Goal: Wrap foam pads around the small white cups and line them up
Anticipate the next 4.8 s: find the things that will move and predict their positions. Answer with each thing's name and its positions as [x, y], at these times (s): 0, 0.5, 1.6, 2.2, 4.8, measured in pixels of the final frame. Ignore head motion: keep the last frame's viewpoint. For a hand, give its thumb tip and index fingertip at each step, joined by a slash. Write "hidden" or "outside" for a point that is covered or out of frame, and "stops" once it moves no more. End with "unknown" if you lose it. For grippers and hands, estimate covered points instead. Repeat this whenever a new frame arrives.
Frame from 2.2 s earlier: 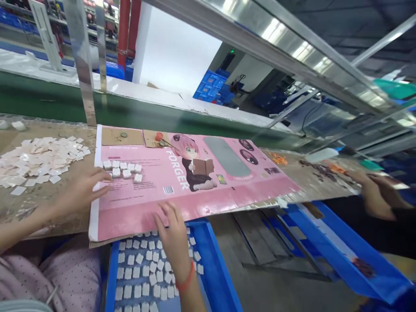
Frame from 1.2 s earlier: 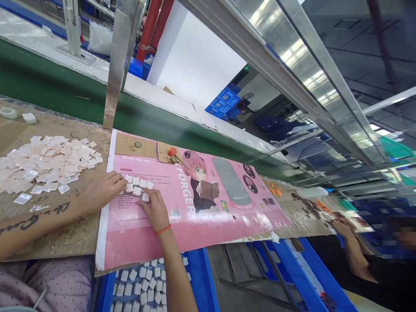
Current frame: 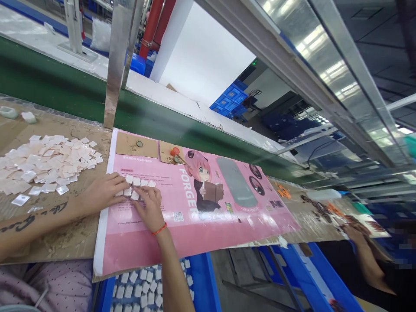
short row of foam-wrapped white cups: [129, 193] [130, 193] [197, 265] outside outside
left hand: [124, 195]/[126, 189] [119, 195]/[124, 187] [199, 285]/[197, 271] outside unknown
right hand: [133, 200]/[134, 188] [133, 199]/[134, 188] [193, 267]/[192, 250] outside outside

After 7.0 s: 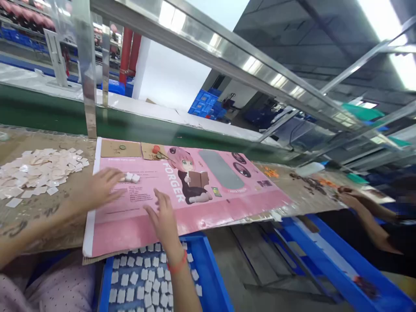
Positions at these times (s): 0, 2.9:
long row of foam-wrapped white cups: [129, 178] outside
left hand: [121, 196]/[123, 183] outside
right hand: [148, 205]/[154, 190] outside

